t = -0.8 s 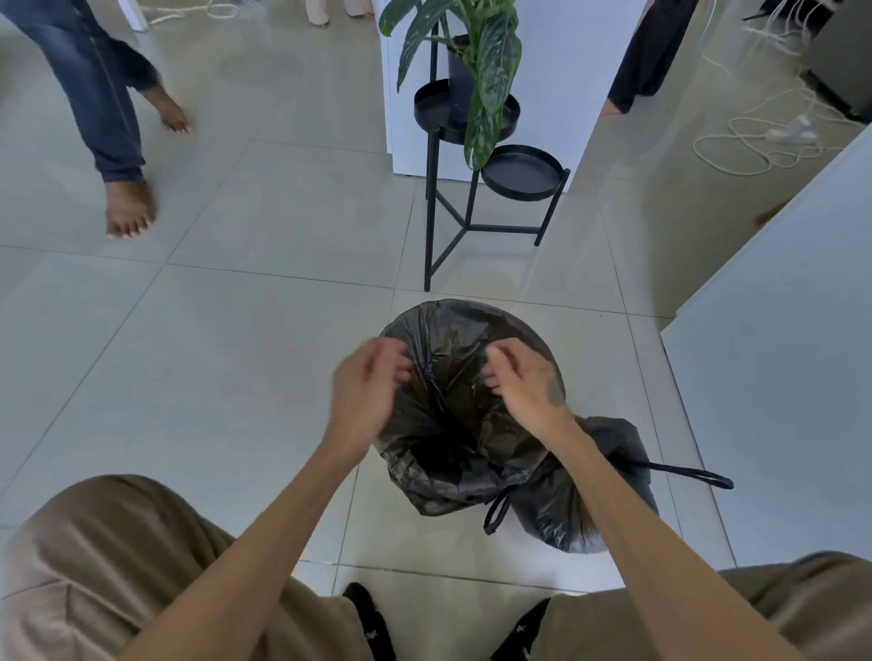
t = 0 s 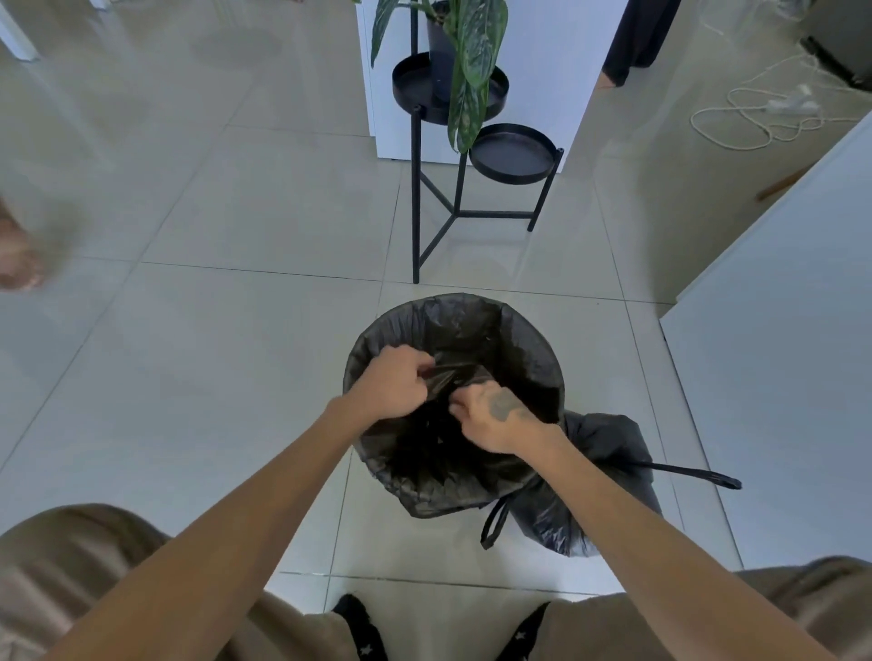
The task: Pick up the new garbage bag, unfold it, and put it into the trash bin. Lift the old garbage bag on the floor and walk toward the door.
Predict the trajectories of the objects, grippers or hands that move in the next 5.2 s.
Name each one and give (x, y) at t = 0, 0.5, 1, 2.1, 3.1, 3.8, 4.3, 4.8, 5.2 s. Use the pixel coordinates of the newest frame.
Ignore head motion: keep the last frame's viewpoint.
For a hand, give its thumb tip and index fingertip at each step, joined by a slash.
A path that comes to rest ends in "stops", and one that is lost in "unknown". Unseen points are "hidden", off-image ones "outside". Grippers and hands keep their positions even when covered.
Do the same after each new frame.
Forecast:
black bin liner bag: (454, 402) (454, 402) (460, 405) (470, 358) (668, 322) (664, 310) stops
small white trash bin: (454, 412) (454, 412) (454, 412) (468, 368) (660, 331) (651, 322) stops
full tied black garbage bag: (589, 480) (589, 480) (589, 480) (589, 480) (589, 480) (589, 480) (581, 486) (596, 488) outside
left hand: (412, 383)/(430, 375) (423, 353)/(426, 336) (392, 382)/(367, 342) (402, 379)/(387, 341) (610, 312)/(605, 280) (617, 390)/(610, 393) (549, 469)/(529, 476) (573, 476)/(573, 490) outside
right hand: (450, 403)/(453, 407) (429, 447)/(440, 416) (427, 408)/(428, 364) (555, 409)/(578, 386) (746, 363)/(753, 355) (748, 447)/(756, 448) (684, 488)/(693, 491) (704, 484)/(704, 501) outside

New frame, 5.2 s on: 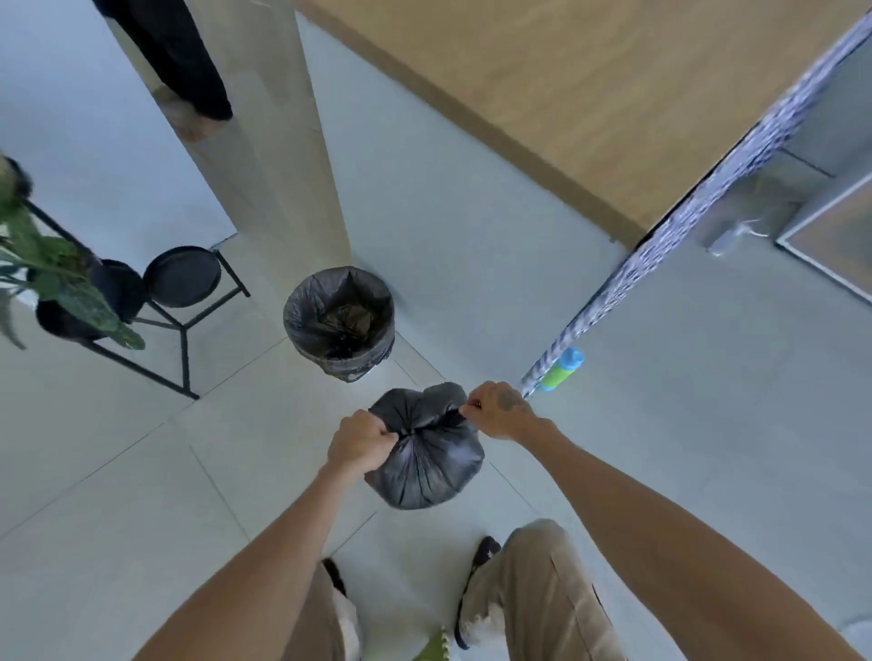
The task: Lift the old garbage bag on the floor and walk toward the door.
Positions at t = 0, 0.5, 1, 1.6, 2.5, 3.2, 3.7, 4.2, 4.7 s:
full tied black garbage bag: (422, 447) (568, 466) outside outside hidden hidden outside outside outside
left hand: (393, 436)/(385, 452) (578, 413)/(556, 423) outside outside unknown
right hand: (468, 407)/(483, 421) (716, 458)/(730, 495) outside unknown

